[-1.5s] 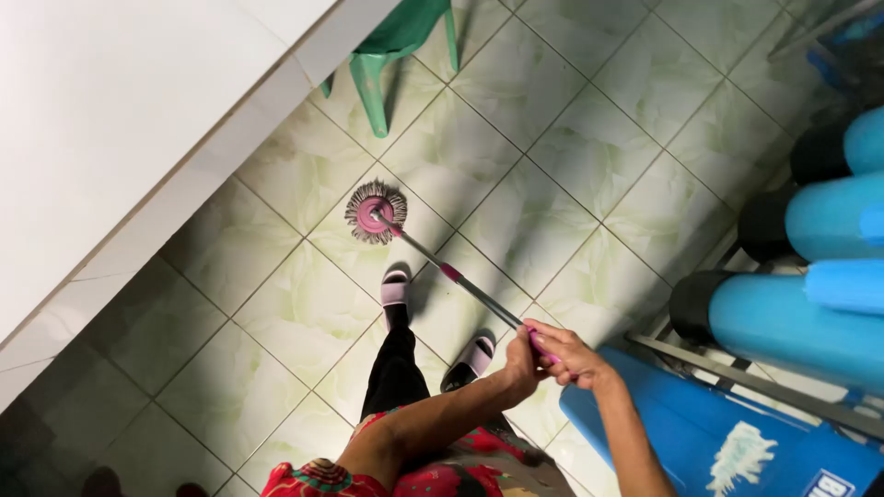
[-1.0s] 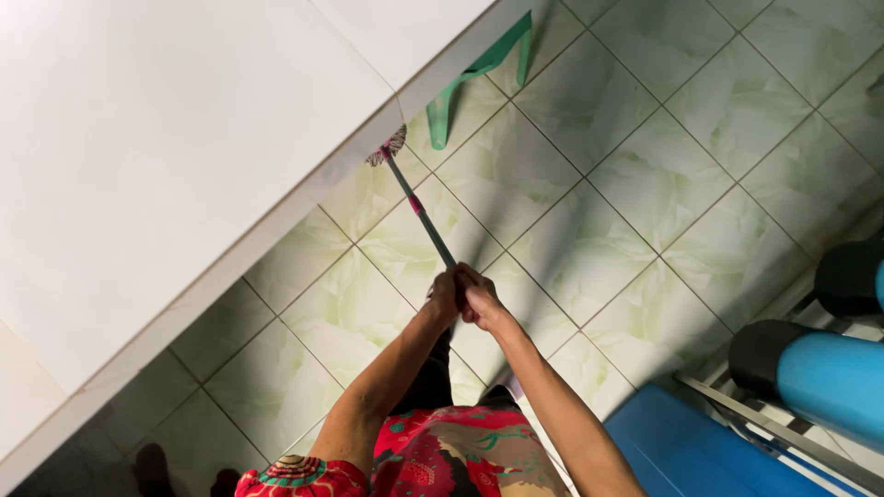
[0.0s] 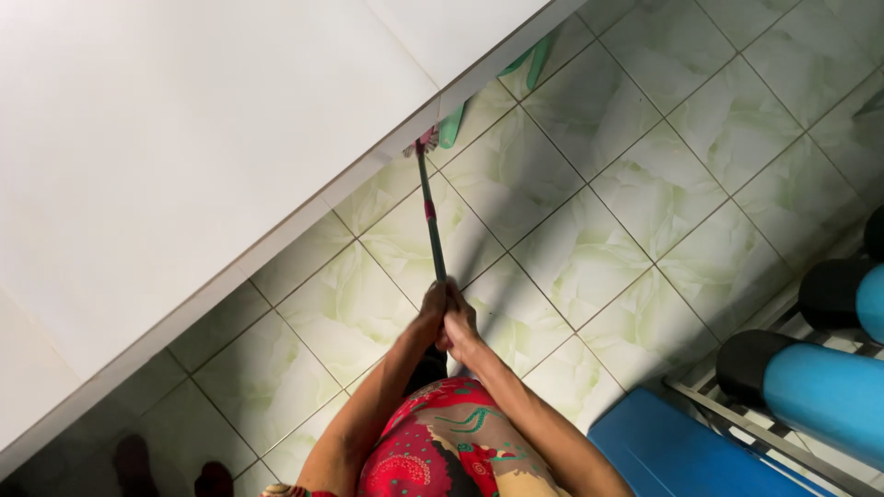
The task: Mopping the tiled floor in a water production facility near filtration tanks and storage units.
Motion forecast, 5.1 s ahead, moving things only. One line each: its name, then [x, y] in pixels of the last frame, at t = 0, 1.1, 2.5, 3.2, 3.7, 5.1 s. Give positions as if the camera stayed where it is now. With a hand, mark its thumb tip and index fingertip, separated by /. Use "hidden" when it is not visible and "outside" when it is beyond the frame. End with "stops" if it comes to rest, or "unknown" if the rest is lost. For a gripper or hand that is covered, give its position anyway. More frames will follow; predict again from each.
pink spin mop with metal handle: [430, 210] [421, 232] [569, 242] [674, 85] outside outside
left hand: [447, 279]/[457, 288] [475, 303]/[490, 321] [553, 328]/[550, 327] [649, 175]/[642, 185] [727, 133]/[718, 134] outside
right hand: [449, 292]/[441, 288] [483, 311]/[476, 302] [586, 339]/[575, 342] [699, 146]/[698, 139] [779, 68]/[775, 77] outside

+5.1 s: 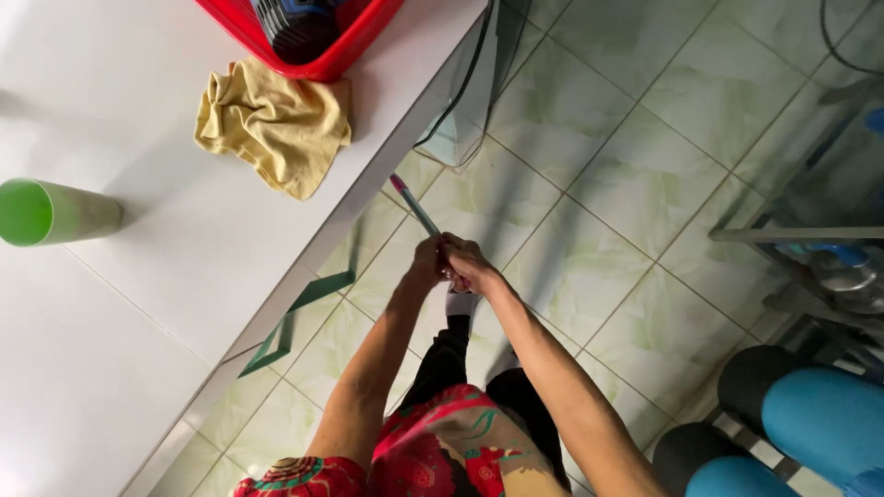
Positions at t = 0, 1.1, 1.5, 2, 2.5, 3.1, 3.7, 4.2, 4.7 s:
pink spin mop with metal handle: [402, 189] [389, 220] [439, 255] [553, 352] [519, 309] [348, 386] [381, 333] [352, 362] [394, 323]
left hand: [434, 231]/[444, 242] [440, 266]/[448, 271] [497, 300]/[503, 308] [588, 438]/[554, 408] [521, 364]/[532, 381] [284, 474]/[279, 489] [319, 410]/[315, 437] [284, 451]/[278, 470] [337, 399]/[326, 423]
right hand: [443, 244]/[431, 238] [448, 271]/[438, 266] [518, 323]/[507, 314] [611, 490]/[599, 468] [531, 393]/[527, 383] [299, 452]/[327, 429] [354, 373]/[375, 358] [328, 398]/[349, 381] [366, 358]/[382, 348]

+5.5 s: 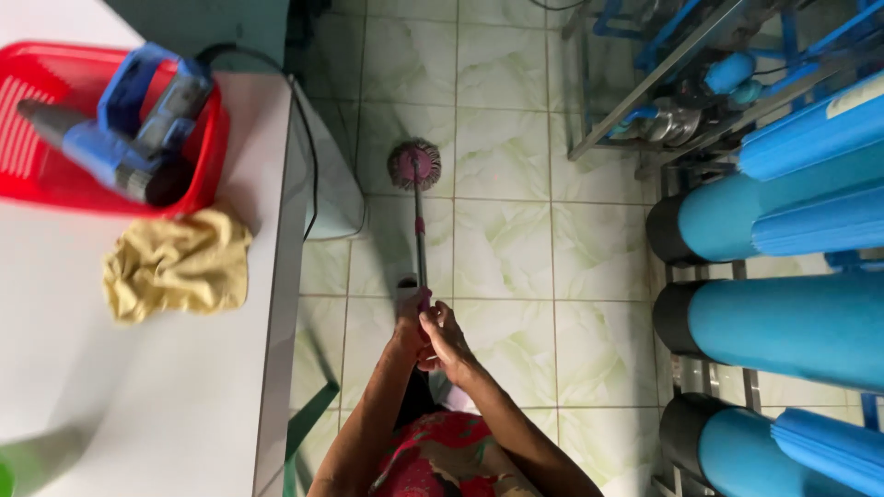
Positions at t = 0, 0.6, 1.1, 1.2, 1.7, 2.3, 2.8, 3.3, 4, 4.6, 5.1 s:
pink spin mop with metal handle: [418, 226] [419, 102] [482, 194] [498, 220] [527, 205] [547, 179] [585, 104] [567, 26] outside outside outside
left hand: [420, 287]/[430, 297] [428, 159]/[426, 172] [510, 266]/[503, 272] [522, 296]/[513, 301] [533, 279]/[527, 287] [544, 266]/[538, 270] [576, 168]/[564, 171] [537, 74]/[535, 89] outside outside outside
right hand: [423, 314]/[435, 304] [419, 164]/[420, 160] [511, 280]/[514, 267] [523, 318]/[532, 303] [534, 280]/[540, 274] [541, 243]/[541, 241] [570, 159]/[569, 154] [545, 57]/[530, 73] outside outside [549, 24]/[547, 21]

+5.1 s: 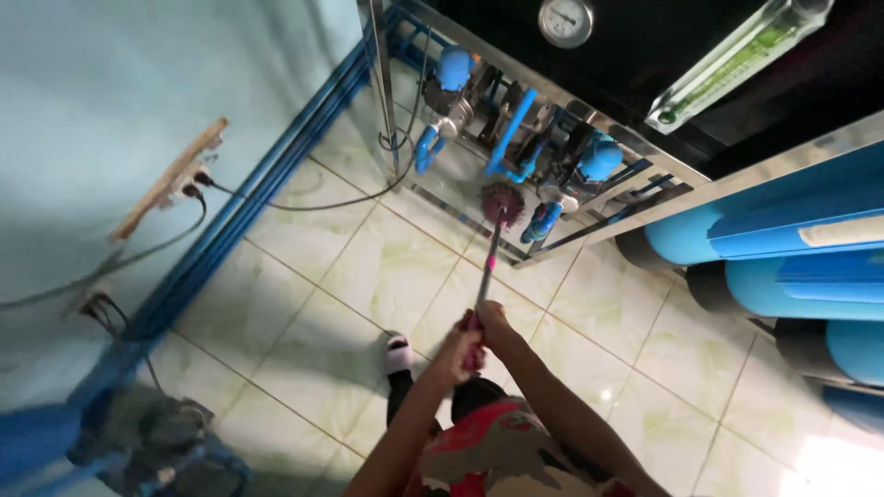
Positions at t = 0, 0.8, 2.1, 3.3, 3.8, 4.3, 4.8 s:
pink spin mop with metal handle: [490, 262] [428, 211] [464, 216] [492, 235] [449, 208] [445, 226] [446, 223]
left hand: [483, 335]/[479, 322] [429, 277]/[422, 263] [449, 273]/[451, 284] [460, 288]/[462, 279] [434, 277]/[428, 272] [450, 286]/[455, 290] [465, 285]/[467, 289]
right hand: [477, 309]/[477, 313] [421, 256]/[421, 255] [448, 261]/[450, 258] [465, 270]/[470, 268] [430, 255]/[435, 247] [446, 274]/[450, 269] [448, 282]/[464, 255]

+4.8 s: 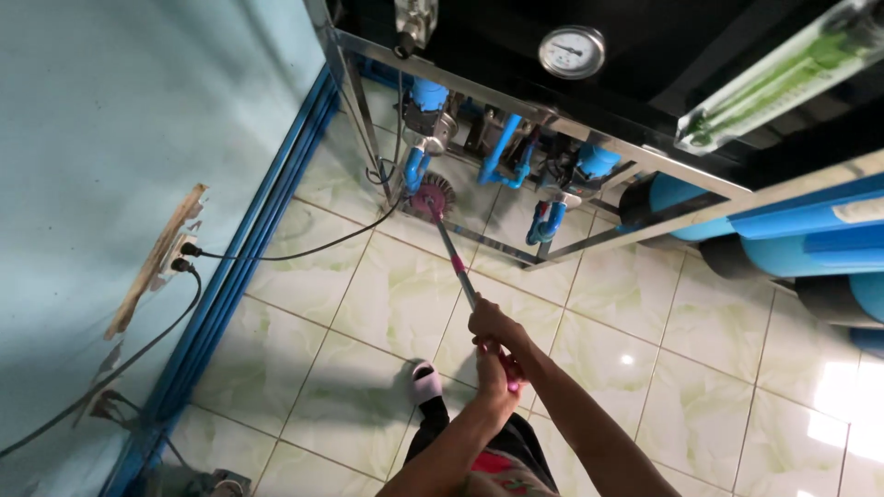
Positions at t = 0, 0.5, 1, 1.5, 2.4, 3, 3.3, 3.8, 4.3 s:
pink spin mop with metal handle: [457, 264] [453, 253] [447, 255] [452, 316] [482, 372] [487, 379] [526, 362] [640, 437] [676, 417]
left hand: [493, 334]/[497, 338] [479, 318]/[491, 327] [468, 348]/[456, 335] [415, 479]/[412, 434] [491, 488]/[480, 464] outside/[471, 473] [538, 455]/[539, 461] outside outside
right hand: [469, 321]/[480, 287] [468, 313]/[477, 292] [443, 288]/[443, 294] [423, 357]/[419, 373] [468, 410]/[463, 418] [468, 431]/[464, 437] [514, 398]/[517, 402] [631, 475]/[630, 489] [657, 460]/[654, 459]

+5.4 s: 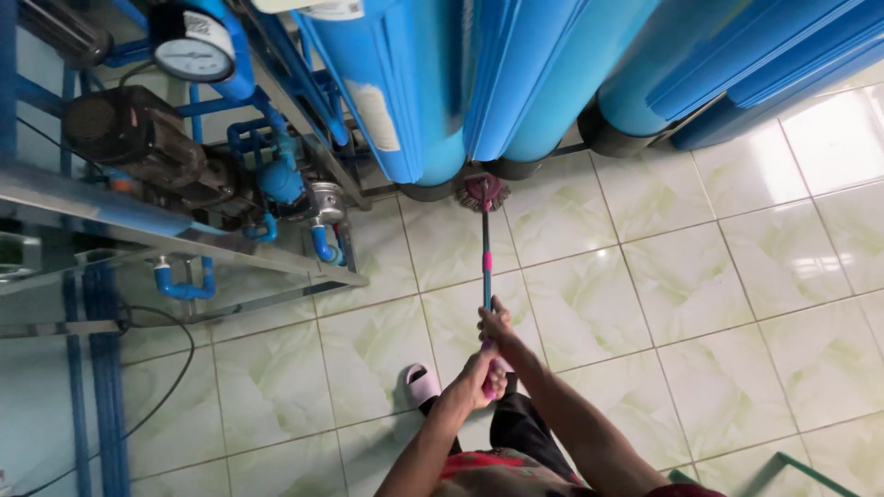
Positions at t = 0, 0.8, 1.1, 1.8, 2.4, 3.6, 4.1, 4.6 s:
pink spin mop with metal handle: [486, 262] [540, 261] [509, 348] [582, 243] [506, 264] [400, 339] [430, 321] [512, 332]
left hand: [500, 346]/[490, 368] [539, 333]/[543, 346] [482, 448]/[486, 468] [577, 313]/[580, 333] [496, 347]/[503, 360] [430, 426]/[444, 428] [484, 381]/[494, 393] [594, 352]/[589, 353]
right hand: [479, 309]/[484, 302] [527, 303]/[543, 288] [486, 396]/[500, 381] [564, 283]/[575, 272] [498, 291]/[495, 310] [418, 375]/[421, 353] [491, 366]/[490, 380] [615, 372]/[598, 362]

